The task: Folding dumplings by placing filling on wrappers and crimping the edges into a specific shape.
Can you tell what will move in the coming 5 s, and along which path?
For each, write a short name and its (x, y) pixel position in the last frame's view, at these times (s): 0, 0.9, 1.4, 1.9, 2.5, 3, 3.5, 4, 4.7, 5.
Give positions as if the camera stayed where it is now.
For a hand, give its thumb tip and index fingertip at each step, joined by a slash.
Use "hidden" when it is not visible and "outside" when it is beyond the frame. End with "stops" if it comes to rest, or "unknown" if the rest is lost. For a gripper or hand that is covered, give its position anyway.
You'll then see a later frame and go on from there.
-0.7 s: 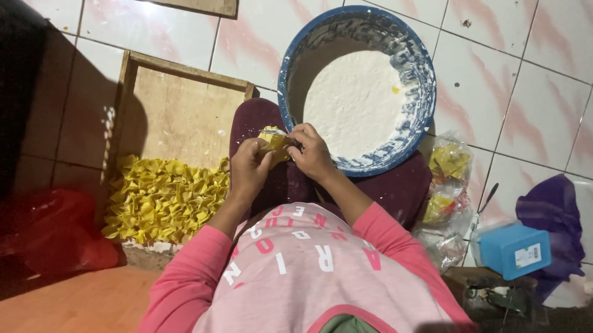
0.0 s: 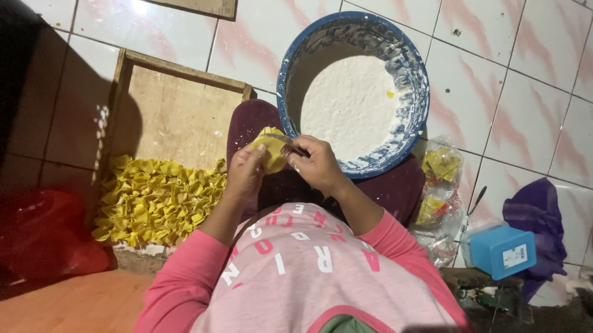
metal fork: (283, 141) (281, 147) (321, 125) (337, 152) (340, 157) (339, 160) (335, 158) (324, 148) (294, 152) (322, 138)
yellow dumpling wrapper: (271, 154) (279, 167) (272, 159) (267, 158) (268, 156) (271, 157) (271, 156) (272, 150) (264, 145) (264, 146)
left hand: (261, 147)/(266, 147) (263, 149)/(264, 160) (269, 159)/(265, 160) (262, 157)/(257, 161) (248, 147)/(251, 154) (252, 148)/(254, 153) (248, 148)/(253, 152) (251, 143)/(257, 140) (240, 134)/(255, 131) (234, 138)/(248, 139)
right hand: (288, 157)/(287, 156) (297, 161)/(291, 156) (321, 140)/(324, 133) (348, 156)/(345, 157) (352, 158)/(352, 159) (347, 161)/(346, 162) (344, 161)/(340, 160) (335, 157)/(331, 151) (312, 164)/(307, 157) (334, 148)/(329, 144)

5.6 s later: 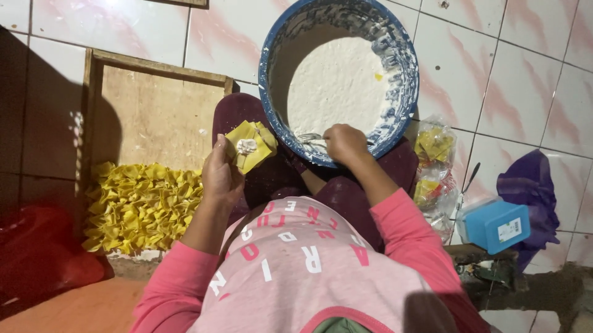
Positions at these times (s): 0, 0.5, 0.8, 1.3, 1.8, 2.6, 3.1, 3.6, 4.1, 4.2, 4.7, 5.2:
metal fork: (315, 138) (288, 156) (298, 149) (283, 168) (285, 167) (282, 170) (299, 157) (293, 146) (271, 148) (268, 151) (306, 136) (308, 136)
yellow dumpling wrapper: (247, 147) (275, 174) (267, 163) (269, 165) (266, 171) (268, 164) (273, 160) (274, 156) (275, 159) (272, 162) (188, 164) hidden
left hand: (216, 137)/(229, 152) (259, 138)/(262, 157) (246, 141)/(264, 148) (260, 144)/(284, 162) (258, 144)/(278, 143) (272, 164)/(272, 156) (266, 161)/(268, 151) (272, 160)/(266, 150) (276, 171)/(274, 150) (269, 172)/(269, 154) (193, 163)/(186, 163) (200, 157)/(195, 154)
right hand: (330, 142)/(326, 143) (309, 154)/(301, 151) (310, 152)/(302, 145) (280, 166)/(279, 162) (283, 173)/(276, 163) (274, 168)/(273, 166) (285, 161)/(287, 154) (278, 164)/(284, 161) (278, 162)/(276, 161) (280, 163)/(274, 163) (304, 146)/(306, 147) (307, 145)/(309, 144)

